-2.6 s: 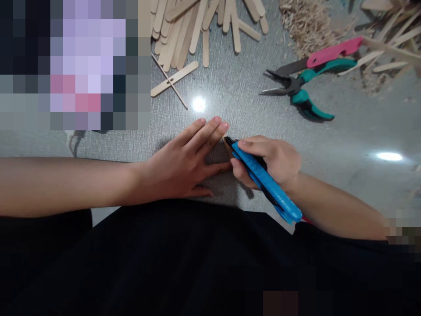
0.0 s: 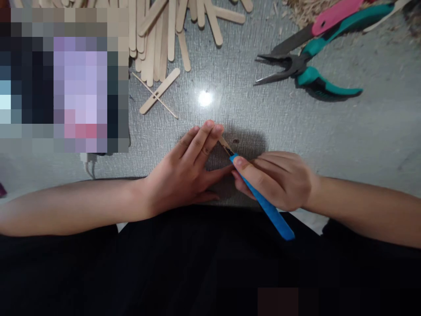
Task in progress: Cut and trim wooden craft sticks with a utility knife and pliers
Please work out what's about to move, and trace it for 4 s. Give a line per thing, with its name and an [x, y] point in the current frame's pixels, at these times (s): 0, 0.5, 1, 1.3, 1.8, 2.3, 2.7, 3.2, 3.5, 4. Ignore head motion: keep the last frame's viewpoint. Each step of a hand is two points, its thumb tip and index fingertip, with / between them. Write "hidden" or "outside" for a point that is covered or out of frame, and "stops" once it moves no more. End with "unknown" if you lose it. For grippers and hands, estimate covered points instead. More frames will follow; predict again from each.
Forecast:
blue utility knife: [259, 195] [264, 197] [273, 193] [279, 190] [273, 192] [268, 192] [274, 192] [275, 192] [276, 193] [282, 193]
wooden craft stick: [226, 147] [227, 148] [228, 149] [227, 150] [221, 153] stops
left hand: [214, 188]/[235, 155] [215, 192]/[236, 156] [214, 194]/[243, 157] [213, 185]/[236, 160] [216, 167]/[228, 142] [217, 169]/[229, 137] [216, 166]/[224, 135] [216, 166]/[227, 136] [218, 169]/[233, 135] [220, 168]/[230, 135]

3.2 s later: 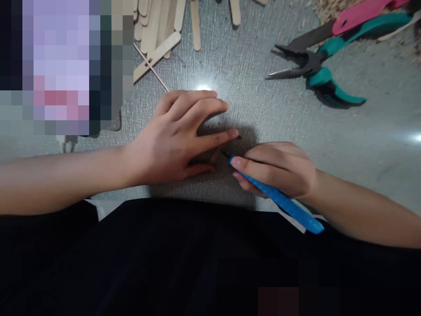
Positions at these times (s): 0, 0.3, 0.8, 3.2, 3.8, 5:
blue utility knife: [272, 192] [273, 194] [279, 194] [284, 185] [282, 190] hidden
wooden craft stick: [219, 151] [219, 151] [219, 151] [217, 139] [219, 141] [220, 152]
left hand: [213, 162]/[229, 131] [215, 164]/[235, 130] [218, 163]/[232, 130] [205, 159]/[214, 157] [207, 157]/[216, 152] [217, 169]/[211, 153]
right hand: [235, 170]/[232, 174] [237, 169]/[232, 172] [230, 164]/[245, 178] [238, 163]/[245, 172] [235, 164]/[254, 181] unknown

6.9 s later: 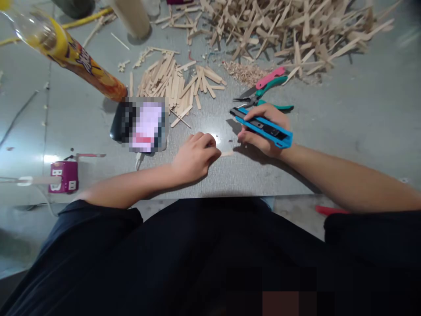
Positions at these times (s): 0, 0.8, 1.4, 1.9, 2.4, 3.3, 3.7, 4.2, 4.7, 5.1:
blue utility knife: [262, 127] [263, 104] [255, 104] [253, 110] [256, 141] [227, 135] [226, 134] [224, 138] stops
wooden craft stick: [224, 154] [224, 159] [208, 133] [207, 133] [202, 125] [204, 127] [201, 126] [202, 125] [200, 129] [200, 132]
left hand: [215, 155]/[216, 157] [218, 159]/[218, 158] [212, 137]/[205, 142] [209, 135]/[204, 142] [202, 125]/[198, 137] [205, 127]/[200, 137] [202, 125]/[197, 138] [204, 126]/[199, 136] [200, 128]/[198, 147] [199, 131]/[192, 155]
right hand: [235, 139]/[244, 122] [250, 113]/[259, 99] [245, 115]/[249, 103] [242, 118]/[246, 106] [242, 154]/[247, 139] [222, 140]/[223, 133] [214, 141]/[222, 131] [215, 144]/[220, 133] [212, 145]/[218, 135] [214, 149]/[212, 140]

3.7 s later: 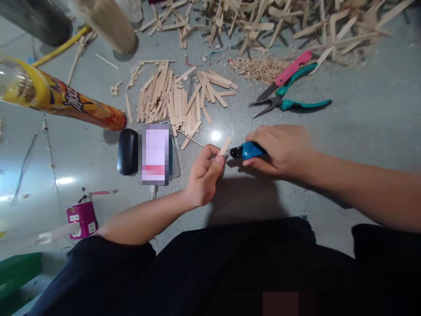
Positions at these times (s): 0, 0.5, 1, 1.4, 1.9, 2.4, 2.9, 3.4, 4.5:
blue utility knife: [250, 151] [248, 156] [248, 157] [249, 164] [252, 169] [246, 158] [249, 159] [250, 159] [250, 164]
wooden craft stick: [222, 152] [223, 151] [221, 154] [222, 159] [225, 167] [220, 153] [221, 155] [222, 155] [223, 162]
left hand: [225, 153]/[218, 165] [228, 155]/[220, 163] [223, 156]/[221, 174] [223, 163]/[216, 186] [232, 171]/[221, 196] [224, 153]/[216, 178] [224, 156]/[218, 181] [223, 155]/[217, 182] [228, 164]/[218, 188]
right hand: [240, 165]/[242, 145] [241, 169]/[240, 147] [239, 172]/[239, 151] [244, 179]/[234, 161] [244, 185]/[239, 167] [241, 172]/[240, 161] [242, 172]/[240, 159] [241, 172]/[241, 158] [243, 179]/[240, 161]

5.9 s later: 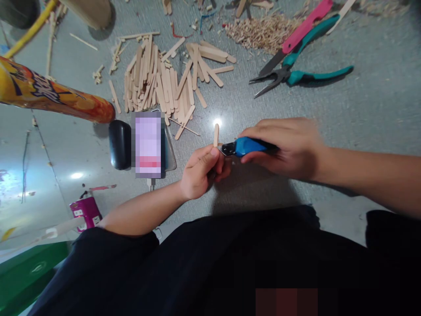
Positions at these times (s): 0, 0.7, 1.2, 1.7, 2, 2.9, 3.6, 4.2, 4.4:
blue utility knife: [247, 147] [250, 152] [248, 146] [250, 146] [249, 146] [248, 146] [250, 146] [255, 138] [254, 140]
left hand: [219, 145]/[215, 172] [226, 155]/[216, 177] [219, 146]/[213, 172] [216, 144]/[213, 170] [219, 146]/[214, 172] [224, 146]/[213, 170] [211, 145]/[211, 173] [216, 141]/[217, 158] [220, 139]/[214, 151]
right hand: [238, 163]/[237, 147] [240, 169]/[238, 153] [237, 160]/[240, 142] [241, 160]/[243, 145] [241, 161]/[242, 147] [238, 164]/[237, 149] [242, 162]/[241, 148] [242, 155]/[242, 138] [242, 156]/[242, 142]

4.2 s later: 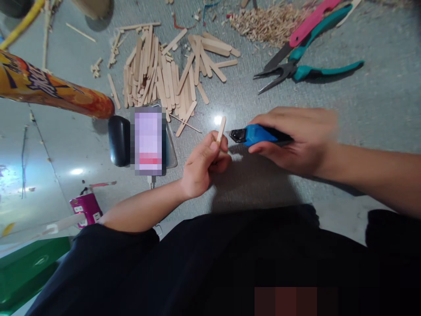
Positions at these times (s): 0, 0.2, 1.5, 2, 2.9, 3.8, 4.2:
blue utility knife: [259, 135] [257, 137] [256, 149] [252, 145] [256, 142] [254, 143] [253, 141]
wooden craft stick: [220, 137] [217, 137] [225, 149] [221, 144] [222, 140] [223, 145] [221, 144]
left hand: [219, 138]/[219, 156] [223, 136]/[216, 148] [233, 156]/[220, 159] [235, 153]/[215, 154] [230, 146]/[216, 148] [235, 152]/[215, 152] [231, 144]/[213, 150]
right hand: [245, 153]/[245, 136] [245, 154]/[245, 139] [248, 165]/[246, 150] [242, 161]/[240, 145] [247, 159]/[247, 141] [242, 159]/[243, 140] [244, 155]/[242, 129]

